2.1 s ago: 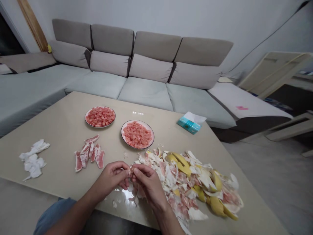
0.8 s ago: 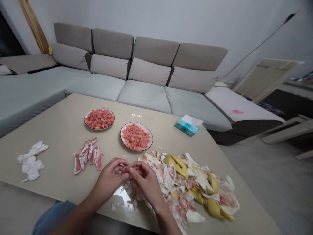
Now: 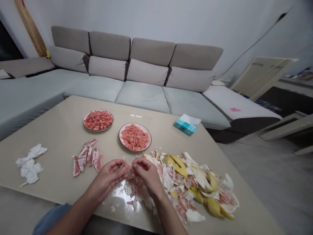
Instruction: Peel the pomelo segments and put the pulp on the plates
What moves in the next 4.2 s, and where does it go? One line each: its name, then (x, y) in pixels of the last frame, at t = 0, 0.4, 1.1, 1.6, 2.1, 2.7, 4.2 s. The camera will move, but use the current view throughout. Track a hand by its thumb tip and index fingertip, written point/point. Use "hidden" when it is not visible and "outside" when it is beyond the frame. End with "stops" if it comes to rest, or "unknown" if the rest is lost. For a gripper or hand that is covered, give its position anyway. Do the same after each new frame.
pink pomelo segment: (128, 168) (122, 162) (129, 174) (129, 181) (131, 177) (128, 177) (128, 176)
left hand: (126, 168)/(125, 163) (122, 164)/(121, 159) (128, 174)/(129, 167) (128, 181)/(129, 176) (131, 176)/(131, 172) (112, 156)/(112, 158) (127, 168)/(131, 173)
right hand: (132, 164)/(133, 164) (138, 142)/(137, 141) (131, 168)/(132, 177) (134, 173)/(135, 183) (133, 170)/(133, 180) (133, 170)/(132, 181) (147, 167)/(146, 167)

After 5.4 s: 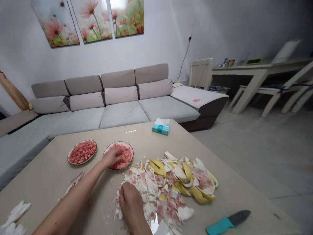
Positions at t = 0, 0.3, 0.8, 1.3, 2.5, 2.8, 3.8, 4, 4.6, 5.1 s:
pink pomelo segment: hidden hidden hidden hidden (109, 188) (110, 193) (113, 198) (112, 199) (112, 202) (110, 198)
right hand: (126, 190)/(122, 193) (127, 191)/(123, 194) (125, 192)/(122, 195) (123, 191)/(120, 196) (116, 191)/(114, 191) (111, 196)/(112, 195) (114, 200)/(113, 195) (114, 199)/(113, 195) (117, 196)/(115, 196) (118, 194)/(114, 193)

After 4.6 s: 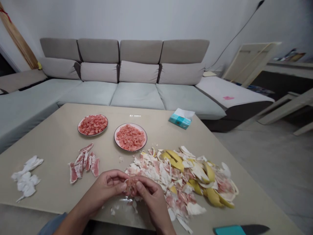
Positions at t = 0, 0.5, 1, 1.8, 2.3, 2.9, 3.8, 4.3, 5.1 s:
pink pomelo segment: (131, 187) (128, 183) (131, 182) (130, 150) (124, 155) (124, 184) (126, 172) (129, 175) (128, 178)
left hand: (128, 185)/(132, 180) (125, 174)/(127, 172) (129, 178)/(128, 178) (129, 150)/(127, 150) (123, 145)/(129, 146) (122, 165)/(133, 163) (126, 171)/(125, 167) (130, 177)/(127, 170) (132, 179)/(129, 170)
right hand: (136, 182)/(131, 180) (136, 181)/(130, 176) (134, 179)/(132, 175) (135, 154)/(134, 153) (138, 157)/(135, 153) (128, 180)/(125, 179) (132, 181)/(128, 173) (133, 181)/(129, 181) (132, 183)/(129, 184)

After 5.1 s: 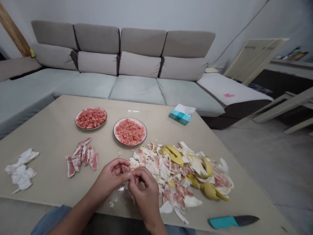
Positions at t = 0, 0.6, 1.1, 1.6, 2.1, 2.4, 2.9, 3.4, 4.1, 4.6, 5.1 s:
left hand: (132, 174)/(130, 165) (132, 177)/(131, 167) (132, 175)/(131, 166) (133, 179)/(132, 170) (133, 176)/(132, 168) (128, 169)/(126, 162) (131, 173)/(129, 165) (131, 174)/(131, 168) (136, 179)/(132, 171) (133, 173)/(131, 167) (129, 169)/(129, 164)
right hand: (132, 177)/(129, 179) (134, 173)/(135, 165) (130, 174)/(131, 168) (135, 172)/(133, 176) (137, 172)/(136, 175) (138, 172)/(137, 174) (138, 171)/(137, 172) (135, 174)/(131, 170) (138, 177)/(136, 181) (140, 178)/(140, 181) (144, 177)/(145, 180)

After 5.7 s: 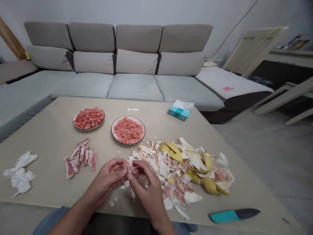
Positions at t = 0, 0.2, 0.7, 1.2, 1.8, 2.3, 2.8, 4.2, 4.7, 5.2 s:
pink pomelo segment: (129, 168) (128, 169) (132, 174) (135, 174) (137, 174) (134, 171) (132, 171) (124, 163) (128, 167) (124, 165)
left hand: (128, 169)/(128, 165) (128, 169)/(127, 165) (130, 171)/(133, 168) (134, 177)/(134, 171) (134, 179)/(134, 172) (130, 173)/(128, 165) (131, 175)/(130, 168) (123, 165)/(121, 162) (125, 168)/(124, 164) (122, 163)/(123, 161)
right hand: (132, 173)/(133, 163) (132, 173)/(129, 173) (141, 169)/(139, 174) (142, 168)/(140, 174) (145, 167)/(143, 173) (139, 168)/(137, 173) (132, 175)/(131, 170) (126, 164)/(125, 159) (131, 158)/(130, 166) (128, 164)/(127, 157)

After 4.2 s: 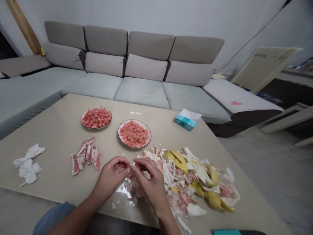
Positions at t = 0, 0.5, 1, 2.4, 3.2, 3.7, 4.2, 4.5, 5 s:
pink pomelo segment: (132, 166) (136, 170) (133, 168) (133, 170) (131, 174) hidden hidden hidden hidden
left hand: (132, 168)/(129, 165) (133, 171)/(132, 167) (131, 166)/(131, 164) (131, 166)/(131, 164) (131, 160)/(128, 158) (142, 131)/(141, 127) unknown
right hand: (135, 167)/(133, 162) (141, 162)/(138, 170) (136, 168)/(135, 161) (135, 167)/(135, 166) (136, 169)/(126, 178) (133, 175)/(130, 162) (134, 172)/(126, 171) (152, 168)/(124, 172) (131, 177)/(123, 167)

